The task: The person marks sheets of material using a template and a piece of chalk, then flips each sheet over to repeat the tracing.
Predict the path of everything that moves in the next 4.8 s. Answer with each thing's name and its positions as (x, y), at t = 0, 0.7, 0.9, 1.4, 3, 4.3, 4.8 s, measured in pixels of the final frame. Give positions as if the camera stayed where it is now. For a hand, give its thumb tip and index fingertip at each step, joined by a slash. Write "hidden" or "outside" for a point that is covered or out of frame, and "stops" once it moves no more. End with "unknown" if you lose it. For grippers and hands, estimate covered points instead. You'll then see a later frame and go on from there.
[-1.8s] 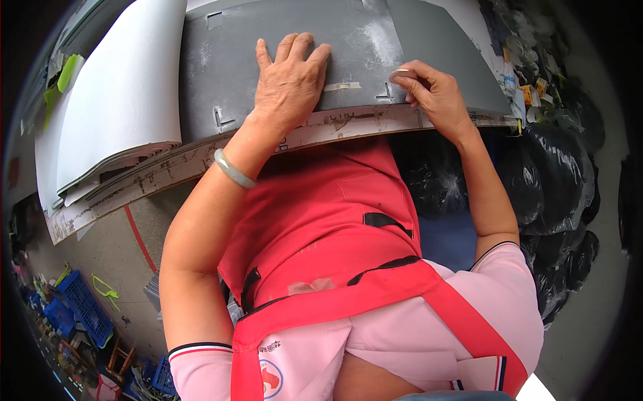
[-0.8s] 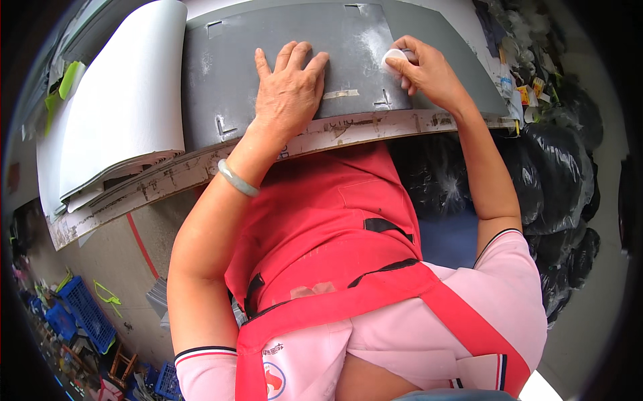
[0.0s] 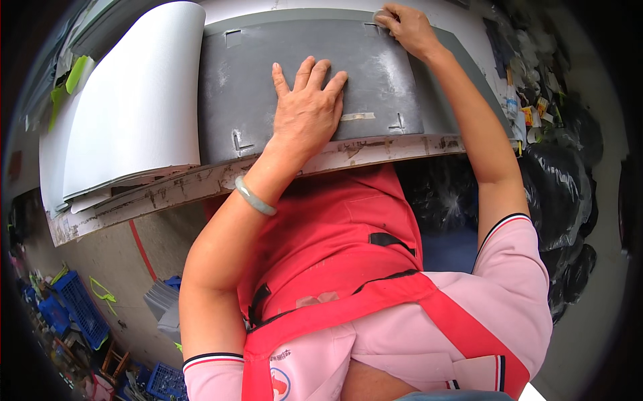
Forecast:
gray slotted template: (306, 82) (306, 82) (306, 82) (306, 82) (306, 82) (336, 31) (339, 27)
white chalk disc: (381, 18) (288, 10) (236, 21) (243, 23) (254, 118) (425, 37) (457, 39)
gray sheet with white backing: (427, 95) (427, 95) (427, 95) (427, 95) (427, 95) (357, 102) (321, 102)
left hand: (338, 94)/(342, 74) (336, 94)/(339, 74) (344, 95)/(347, 71) (346, 92)/(346, 71) (343, 88)/(340, 70) (313, 134)/(315, 125) (430, 110)/(440, 102)
right hand: (380, 15)/(384, 17) (289, 7)/(296, 12) (234, 22)/(241, 21) (239, 16)/(236, 12) (260, 112)/(264, 100) (430, 40)/(411, 36) (464, 47)/(438, 35)

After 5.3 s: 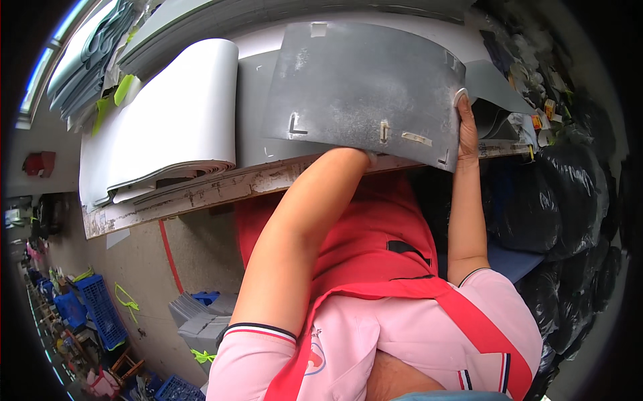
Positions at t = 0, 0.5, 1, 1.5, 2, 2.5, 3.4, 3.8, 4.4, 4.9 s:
gray slotted template: (370, 88) (372, 98) (371, 94) (335, 94) (334, 101) (333, 104) stops
white chalk disc: (461, 97) (466, 105) (451, 89) (409, 64) (404, 70) (404, 73) (399, 73) (399, 72) (426, 72) (407, 132)
gray sheet with white backing: (487, 88) (178, 86) (177, 114) (187, 117) stops
left hand: (394, 68)/(403, 63) (106, 105)/(110, 101) (109, 176)/(99, 185) (289, 163)/(287, 147) (279, 160)/(274, 150) (280, 160)/(272, 153) (278, 160)/(271, 156) (290, 157)/(279, 150) (358, 113)/(355, 107) (352, 112)/(356, 95)
right hand: (461, 98)/(447, 88) (467, 103)/(449, 93) (449, 84)/(434, 79) (405, 64)/(407, 68) (401, 70)/(403, 74) (401, 74)/(404, 79) (399, 75)/(402, 77) (398, 74)/(401, 76) (420, 73)/(418, 72) (407, 134)/(407, 130)

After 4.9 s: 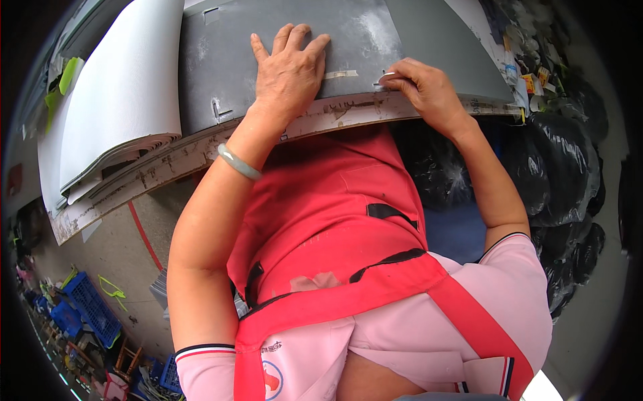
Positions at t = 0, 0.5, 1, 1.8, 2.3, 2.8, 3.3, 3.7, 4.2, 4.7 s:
white chalk disc: (389, 78) (396, 71) (383, 9) outside outside (209, 7) (217, 10) (223, 40) (233, 103) (225, 90)
left hand: (319, 55)/(324, 36) (320, 54)/(324, 36) (319, 58)/(325, 39) (324, 58)/(327, 40) (325, 58)/(328, 40) (329, 60)/(330, 40) (330, 58)/(328, 38) (329, 58)/(324, 38) (334, 60)/(330, 36) (338, 58)/(332, 32)
right hand: (389, 80)/(388, 77) (393, 71)/(394, 66) (380, 10)/(381, 13) outside outside (207, 5)/(216, 4) outside (212, 38)/(218, 34) (227, 96)/(232, 92) (224, 98)/(223, 85)

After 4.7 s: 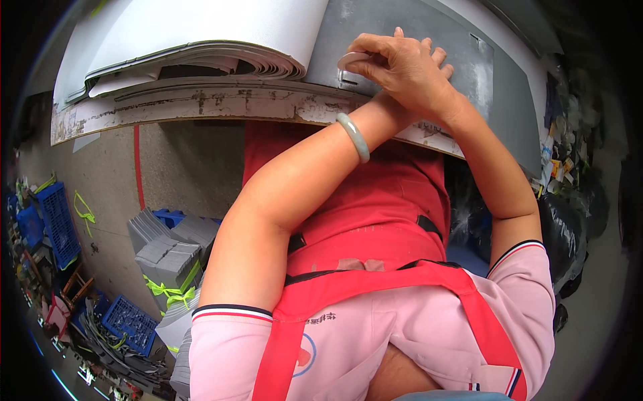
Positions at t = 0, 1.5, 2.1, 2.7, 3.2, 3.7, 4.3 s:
gray slotted template: (404, 52) (466, 38) (441, 25) (434, 27) (430, 32) (452, 38) (455, 40)
white chalk disc: (353, 60) (516, 75) (515, 80) (511, 77) (512, 78) (533, 98) (524, 117)
gray sheet with white backing: (514, 105) (440, 80) (434, 85) (432, 88) (424, 85) (442, 83) (401, 79)
left hand: (441, 86)/(445, 62) (405, 111)/(418, 94) (395, 100)/(401, 91) (392, 93)/(396, 89) (390, 94)/(393, 87) (449, 119)/(463, 117) (493, 16)/(498, 12)
right hand: (349, 67)/(351, 55) (519, 80)/(507, 67) (516, 82)/(503, 70) (516, 82)/(501, 69) (520, 83)/(500, 62) (537, 98)/(521, 78) (529, 119)/(514, 99)

